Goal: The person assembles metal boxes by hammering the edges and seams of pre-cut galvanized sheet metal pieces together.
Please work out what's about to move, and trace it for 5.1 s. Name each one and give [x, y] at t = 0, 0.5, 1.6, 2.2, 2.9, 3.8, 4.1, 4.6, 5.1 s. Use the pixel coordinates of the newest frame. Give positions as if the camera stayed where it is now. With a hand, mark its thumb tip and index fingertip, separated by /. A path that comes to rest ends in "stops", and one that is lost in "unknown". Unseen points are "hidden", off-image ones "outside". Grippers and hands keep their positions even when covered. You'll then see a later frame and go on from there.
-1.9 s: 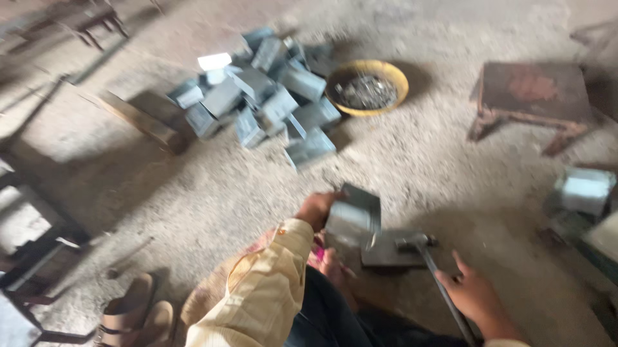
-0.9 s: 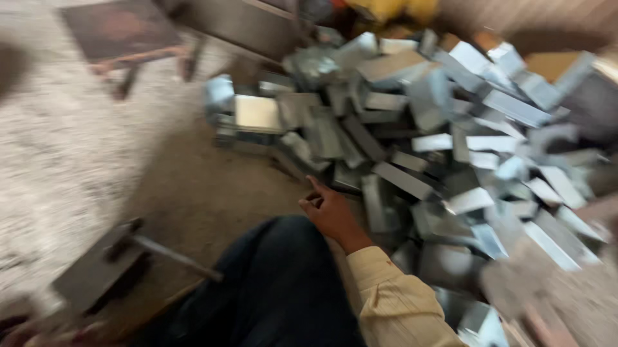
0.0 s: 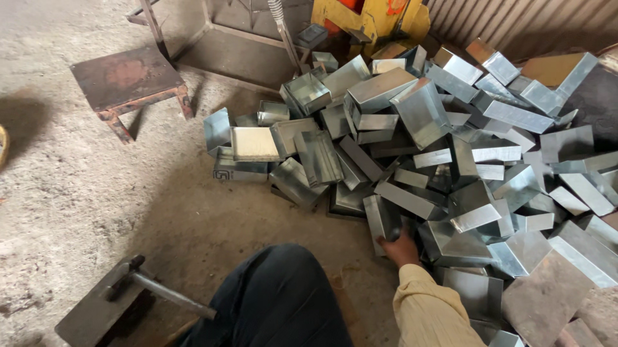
ball-peen hammer: [154, 287] [154, 287] [167, 263] [117, 252] [123, 265] [102, 248] [105, 282] [124, 290] [134, 286]
galvanized metal box: [383, 224] [348, 227] [119, 333] [116, 338] [85, 317] [82, 329] [76, 330] [72, 323] [73, 320]
left hand: [93, 300]/[88, 287] [132, 289]/[122, 279] [97, 328]/[99, 333] [94, 334]/[92, 338] [71, 317]/[78, 304] outside/[71, 300] outside/[75, 294] outside/[61, 292] outside/[63, 291]
right hand: [377, 237]/[404, 221] [354, 243]/[391, 232] [182, 288]/[190, 284] [141, 281]/[146, 259] [126, 286]/[126, 259] [111, 265]/[106, 240] [114, 295]/[111, 274] [132, 303]/[129, 283] [140, 300]/[148, 280]

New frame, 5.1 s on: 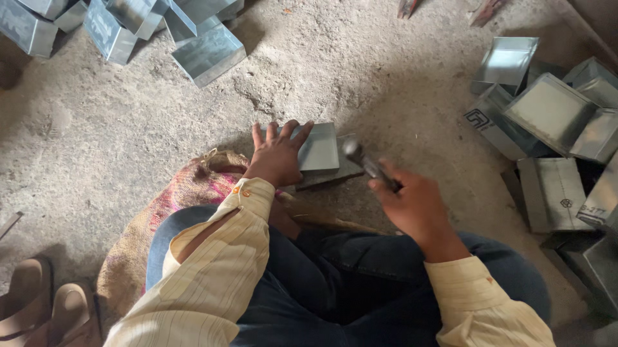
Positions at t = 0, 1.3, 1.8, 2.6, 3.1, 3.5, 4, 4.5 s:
ball-peen hammer: [369, 167] [461, 138] [368, 145] [362, 164] [377, 164] [376, 169] [375, 184] [375, 184]
galvanized metal box: [305, 148] [299, 159] [302, 163] [298, 151] [298, 162] outside hidden hidden
left hand: [300, 178]/[314, 119] [299, 194]/[304, 127] [294, 183]/[315, 129] [298, 186]/[302, 122] [285, 198]/[291, 126] outside [266, 193]/[268, 175] [264, 189]/[262, 176]
right hand: [373, 188]/[381, 171] [439, 159]/[453, 143] [370, 165]/[378, 140] [366, 181]/[368, 157] [377, 183]/[387, 149] [380, 182]/[394, 146] [401, 157]/[424, 127] [476, 133]/[503, 113]

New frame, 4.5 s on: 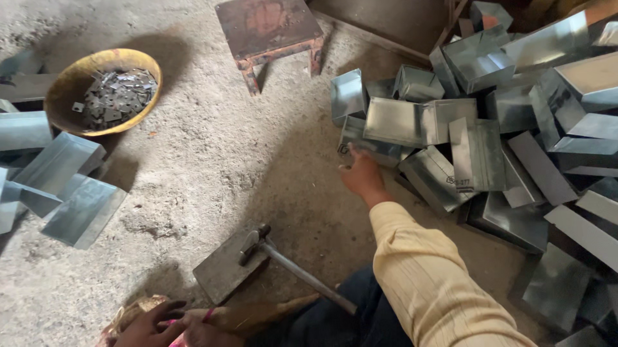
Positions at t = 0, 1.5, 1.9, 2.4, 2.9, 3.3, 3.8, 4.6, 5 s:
ball-peen hammer: [285, 262] [274, 243] [289, 218] [277, 196] [252, 273] [213, 297] [229, 275] [231, 272] [238, 261]
galvanized metal box with printed logo: [372, 145] [219, 258] [234, 269] [207, 251] [221, 223] [223, 222] [232, 219] [231, 223] [231, 216]
left hand: [187, 320]/[184, 304] [176, 289]/[179, 283] [186, 286]/[190, 282] [184, 282]/[166, 264] [173, 268]/[163, 255] [167, 275]/[159, 260] [175, 273]/[164, 257] [182, 276]/[166, 259] [183, 274]/[169, 258]
right hand: [340, 168]/[350, 142] [280, 248]/[287, 250] [284, 233]/[289, 235] [272, 228]/[277, 218] [264, 300]/[264, 275] [233, 325]/[224, 293] [244, 298]/[242, 271] [242, 292]/[241, 270] [251, 289]/[252, 271]

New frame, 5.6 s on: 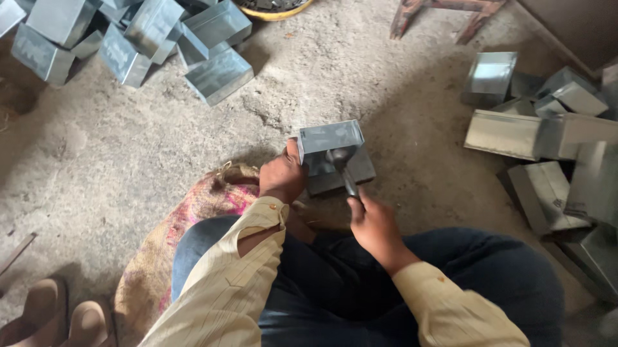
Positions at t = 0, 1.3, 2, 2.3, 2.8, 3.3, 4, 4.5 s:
ball-peen hammer: [347, 176] [350, 174] [345, 191] [344, 190] [384, 185] [407, 195] [381, 182] [390, 180]
galvanized metal box with printed logo: [329, 147] [330, 144] [325, 152] [322, 153] [316, 137] [308, 148] [307, 139] [308, 144]
left hand: [299, 165]/[290, 149] [301, 161]/[290, 143] [303, 167]/[292, 148] [300, 164]/[291, 152] [298, 155]/[285, 144] [291, 155]/[287, 155] [291, 150]/[278, 142] [291, 154]/[284, 148]
right hand: [352, 199]/[355, 186] [351, 201]/[354, 194] [347, 206]/[353, 200] [347, 206]/[352, 202] [390, 203]/[380, 207] [405, 203]/[401, 209] [380, 210]/[386, 192] [389, 198]/[383, 197]

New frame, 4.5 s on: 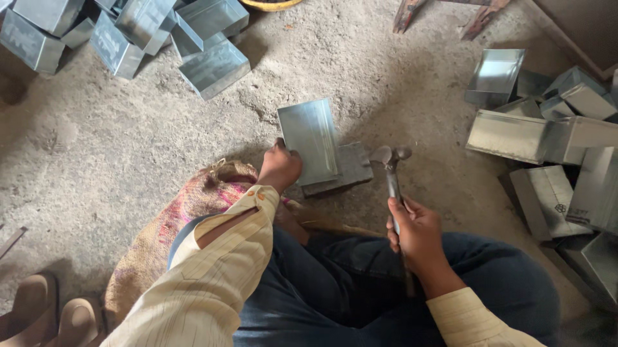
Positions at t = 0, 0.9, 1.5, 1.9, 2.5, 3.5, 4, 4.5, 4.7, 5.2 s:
ball-peen hammer: [393, 181] [396, 189] [378, 188] [363, 190] [343, 198] [368, 188] [369, 181] [397, 187] [395, 186] [402, 179]
galvanized metal box with printed logo: [309, 141] [322, 156] [312, 144] [302, 138] [301, 139] [305, 140] [309, 140] [315, 177] [315, 177] [330, 157]
left hand: [291, 151]/[284, 144] [291, 149]/[269, 127] [277, 127]/[269, 126] [267, 118]/[262, 117] [260, 118]/[257, 122] [267, 117]/[262, 118] [270, 118]/[267, 119] [305, 139]/[275, 127] [300, 182]/[294, 166] [307, 150]/[316, 137]
right hand: [391, 201]/[386, 199] [389, 198]/[388, 206] [381, 213]/[384, 196] [364, 218]/[370, 194] [350, 217]/[356, 196] [374, 215]/[379, 192] [373, 203]/[373, 190] [392, 196]/[392, 204] [390, 195]/[391, 202] [391, 194]/[390, 199]

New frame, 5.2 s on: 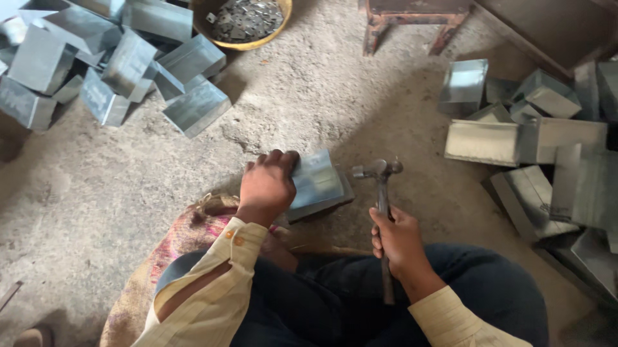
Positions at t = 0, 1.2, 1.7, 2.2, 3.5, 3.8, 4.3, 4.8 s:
ball-peen hammer: [382, 195] [367, 182] [365, 185] [386, 178] [292, 170] [291, 153] [391, 175] [383, 175]
galvanized metal box with printed logo: [309, 180] [310, 185] [307, 186] [309, 187] [324, 177] [321, 177] [318, 179] [292, 179]
left hand: [286, 176]/[294, 162] [293, 178]/[292, 172] [292, 178]/[292, 173] [299, 189]/[294, 166] [281, 186]/[282, 177] [275, 185]/[277, 176] [276, 178]/[274, 162] [307, 210]/[287, 145]
right hand: [372, 211]/[373, 215] [373, 212]/[379, 184] [371, 219]/[375, 194] [384, 206]/[381, 189] [305, 199]/[312, 187] [299, 198]/[307, 162] [380, 208]/[380, 207] [374, 203]/[377, 188]

